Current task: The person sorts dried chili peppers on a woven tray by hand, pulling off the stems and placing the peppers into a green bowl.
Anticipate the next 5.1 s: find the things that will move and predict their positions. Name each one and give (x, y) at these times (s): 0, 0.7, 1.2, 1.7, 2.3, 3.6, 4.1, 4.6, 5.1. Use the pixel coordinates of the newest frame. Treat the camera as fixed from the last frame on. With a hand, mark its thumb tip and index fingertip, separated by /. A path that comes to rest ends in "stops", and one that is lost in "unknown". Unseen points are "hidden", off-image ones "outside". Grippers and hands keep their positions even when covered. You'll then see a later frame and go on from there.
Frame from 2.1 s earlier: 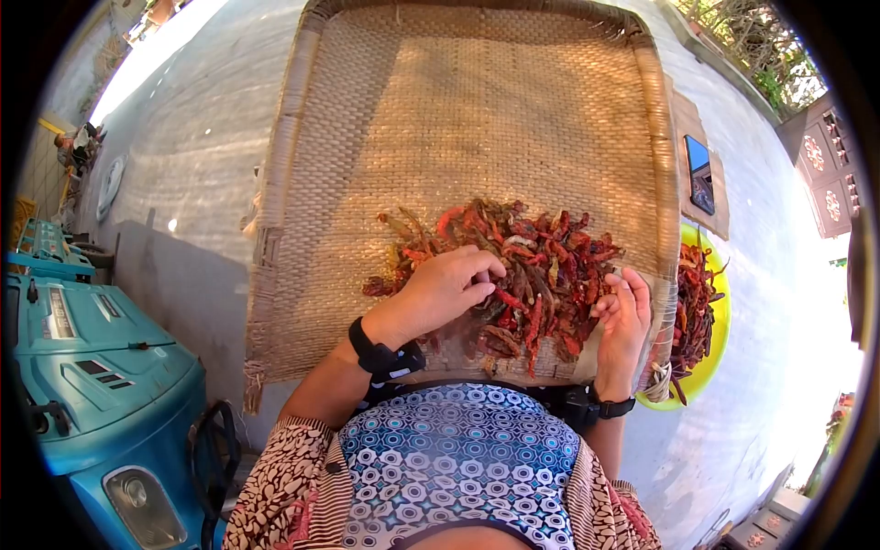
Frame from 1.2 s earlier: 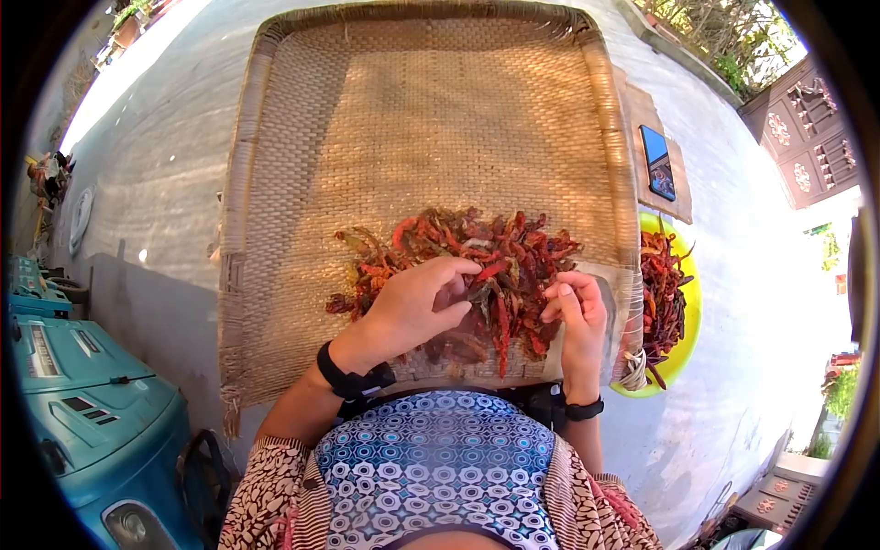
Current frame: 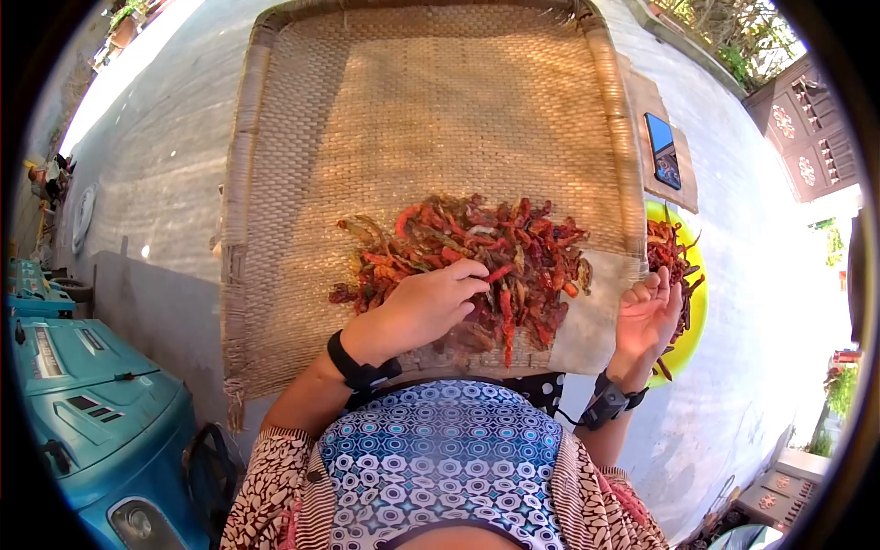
red dried chili: (495, 275) (502, 296) hidden hidden hidden hidden hidden hidden hidden
small dark red dried chili: hidden hidden hidden hidden (481, 313) (611, 265) (607, 254) (586, 266) hidden
left hand: (469, 310)/(486, 289) (477, 315)/(490, 299) (469, 335)/(485, 307) (471, 341)/(478, 316) (472, 320)/(477, 308) (404, 251)/(401, 241) (408, 255)/(402, 243) (408, 259)/(403, 251) (430, 260)/(429, 254)
right hand: (678, 284)/(665, 269) (522, 293)/(522, 305) (674, 279)/(655, 263) (567, 274)/(556, 269) (489, 317)/(490, 297) (624, 271)/(615, 267) (621, 270)/(612, 257) (604, 274)/(599, 261) (590, 276)/(586, 265)

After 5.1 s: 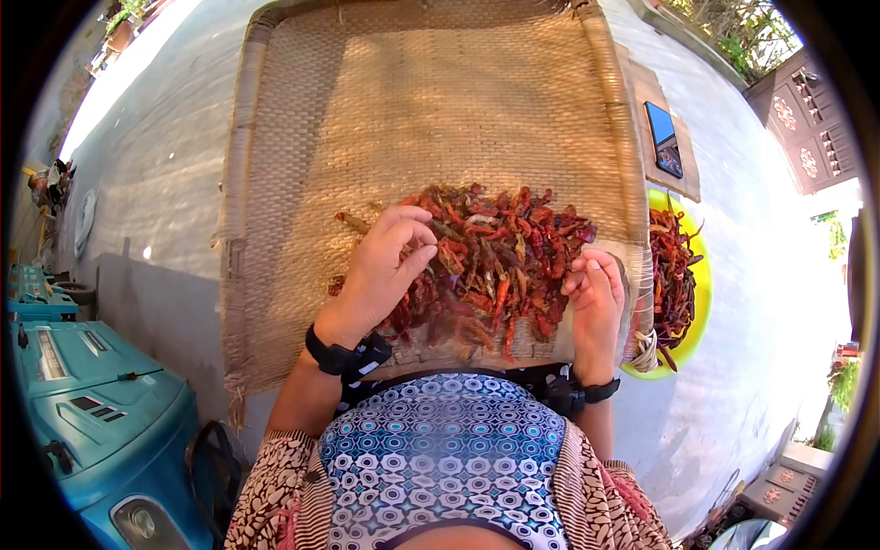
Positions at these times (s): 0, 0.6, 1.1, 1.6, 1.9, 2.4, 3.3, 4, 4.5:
small dried chili: hidden (478, 295) (567, 267) hidden hidden hidden hidden hidden hidden
long thin orange dried chili: hidden hidden hidden hidden hidden (495, 256) (516, 268) (511, 271) (532, 264)
left hand: (429, 249)/(428, 243) (469, 297)/(467, 289) (428, 241)/(428, 233) (390, 237)/(394, 216) (396, 235)/(394, 223) (463, 279)/(465, 265) (476, 301)/(476, 287) (467, 282)/(469, 269) (453, 268)/(457, 259)
right hand: (593, 263)/(588, 252) (476, 309)/(477, 293) (575, 261)/(566, 261) (674, 270)/(663, 254) (642, 265)/(635, 254) (494, 290)/(489, 274) (495, 286)/(490, 281) (515, 276)/(507, 268) (540, 267)/(533, 259)

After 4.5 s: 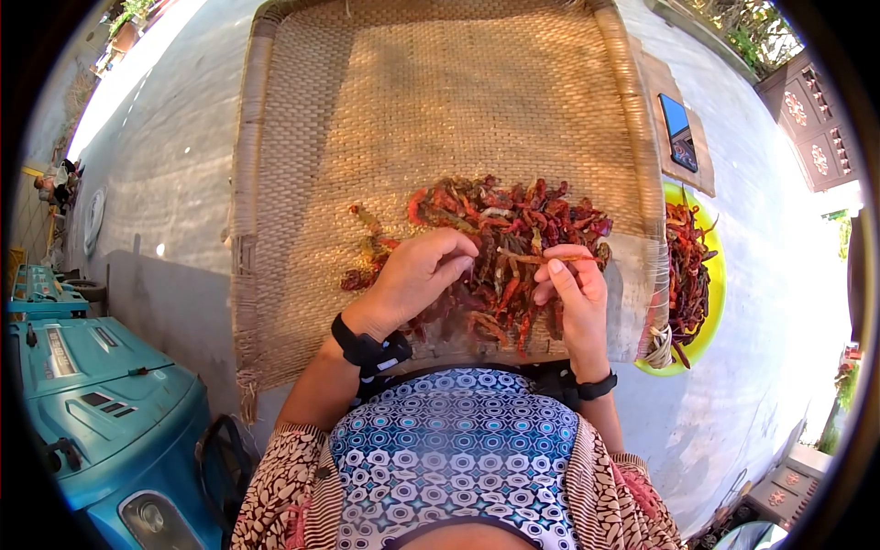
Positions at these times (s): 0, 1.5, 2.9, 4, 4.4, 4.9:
long thin orange dried chili: (547, 258) (579, 253) hidden hidden hidden hidden
small red dried chili: hidden hidden (458, 239) (500, 288) hidden hidden
left hand: (467, 262)/(472, 252) (467, 268)/(470, 255) (437, 240)/(445, 232) (490, 294)/(499, 285) (476, 329)/(481, 311) (488, 305)/(487, 291)
right hand: (555, 261)/(549, 253) (594, 259)/(586, 246) (622, 255)/(630, 243) (514, 302)/(516, 287) (674, 269)/(696, 255) (655, 306)/(674, 299)

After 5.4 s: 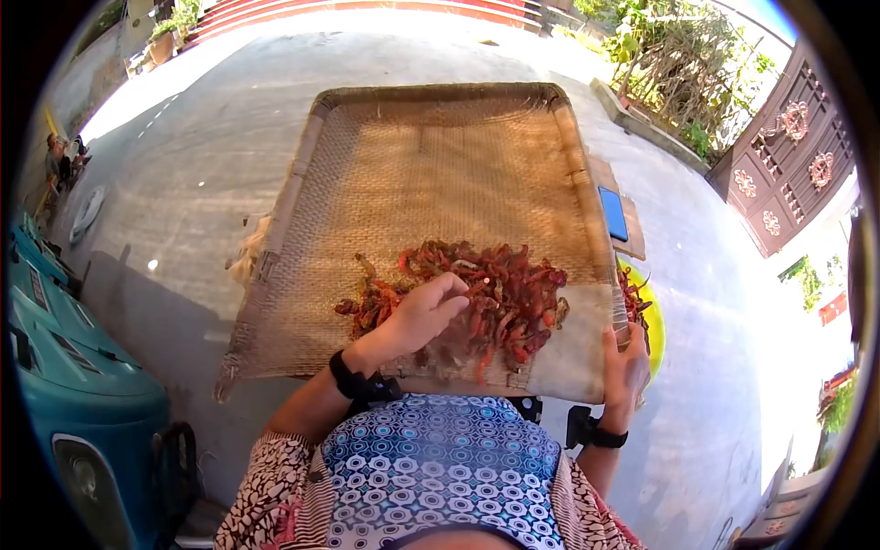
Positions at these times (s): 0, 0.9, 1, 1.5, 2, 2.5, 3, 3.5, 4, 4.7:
pale orange dried chili: (470, 289) (499, 316) (488, 335) hidden hidden hidden hidden hidden hidden hidden
orange-red dried chili: hidden hidden hidden (498, 307) (504, 319) (528, 310) (551, 317) (575, 301) hidden hidden
bright red dried chili: hidden hidden hidden hidden hidden hidden hidden (494, 353) (504, 324) hidden
left hand: (464, 300)/(465, 299) (483, 308)/(482, 305) (481, 306)/(479, 303) (485, 317)/(482, 311) (488, 313)/(491, 310) (485, 335)/(490, 322) (486, 320)/(482, 315) (487, 350)/(500, 343) (496, 324)/(498, 320) (475, 337)/(480, 323)
right hand: (611, 330)/(628, 328) (512, 319)/(506, 320) (513, 331)/(508, 333) (580, 303)/(580, 296) (521, 322)/(518, 319) (553, 313)/(553, 304) (561, 316)/(555, 313) (583, 307)/(578, 311) (532, 330)/(529, 318) (647, 304)/(635, 293)

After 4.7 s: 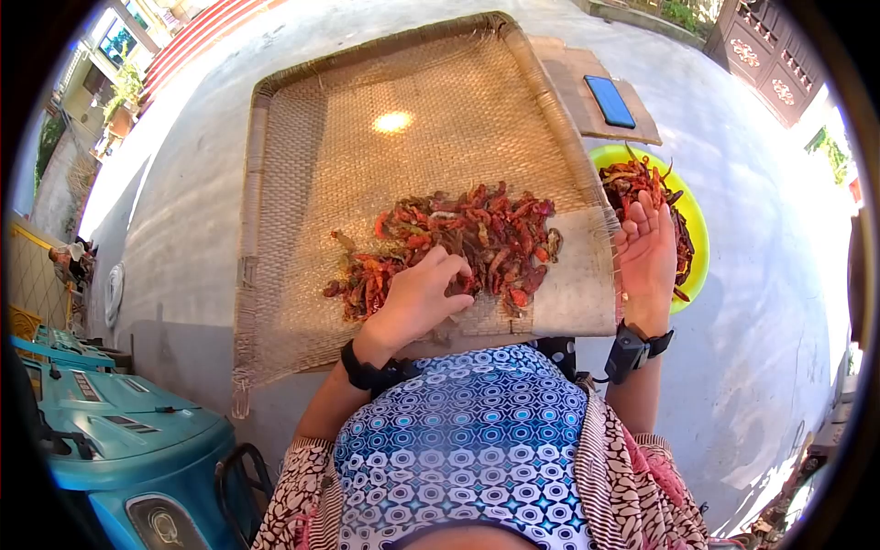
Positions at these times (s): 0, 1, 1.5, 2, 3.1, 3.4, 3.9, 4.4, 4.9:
bright red dried chili: (465, 283) (480, 263) hidden hidden hidden hidden hidden hidden hidden
pale brown dried chili: hidden hidden hidden (457, 247) (556, 226) hidden hidden hidden hidden
thin brown dried chili: hidden hidden hidden hidden hidden (475, 252) (507, 244) (572, 219) hidden
left hand: (463, 291)/(465, 274) (458, 265)/(460, 259) (465, 269)/(463, 249) (466, 268)/(456, 236) (457, 263)/(453, 254) (466, 275)/(462, 265) (456, 258)/(452, 240) (459, 275)/(455, 262) (485, 290)/(476, 292)
right hand: (662, 205)/(644, 194) (501, 266)/(498, 272) (620, 213)/(603, 207) (501, 262)/(497, 256) (572, 228)/(566, 220) (502, 262)/(497, 242) (500, 251)/(488, 250) (609, 210)/(583, 205) (495, 275)/(488, 263)

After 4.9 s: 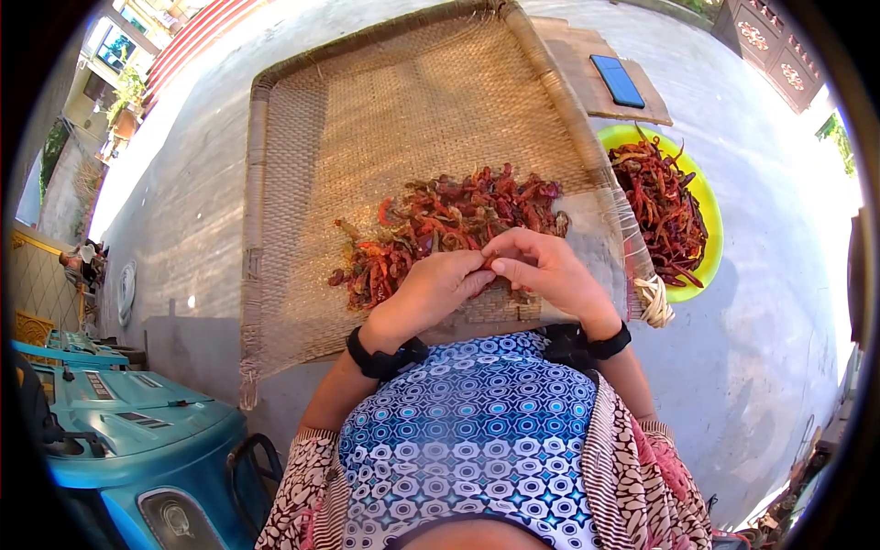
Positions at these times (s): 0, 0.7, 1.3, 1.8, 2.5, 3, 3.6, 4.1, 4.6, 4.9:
brownish dried chili: hidden (470, 263) (489, 262) hidden hidden hidden hidden hidden hidden hidden
dark red dried chili: hidden hidden hidden hidden (483, 266) (480, 260) (564, 226) hidden hidden hidden
orange-brown dried chili: hidden hidden hidden hidden hidden hidden hidden hidden (488, 267) (585, 194)
left hand: (490, 275)/(482, 278) (468, 276)/(471, 252) (476, 270)/(486, 256) (474, 293)/(475, 274) (477, 265)/(480, 260) (478, 269)/(475, 262) (473, 266)/(478, 257) (479, 272)/(482, 260) (478, 272)/(477, 255) (469, 280)/(468, 268)
right hand: (499, 260)/(492, 247) (595, 210)/(588, 198) (503, 267)/(503, 258) (640, 199)/(627, 190) (490, 275)/(491, 262) (490, 264)/(490, 268) (581, 204)/(560, 207) (510, 249)/(500, 248) (498, 261)/(499, 262) (605, 198)/(599, 192)

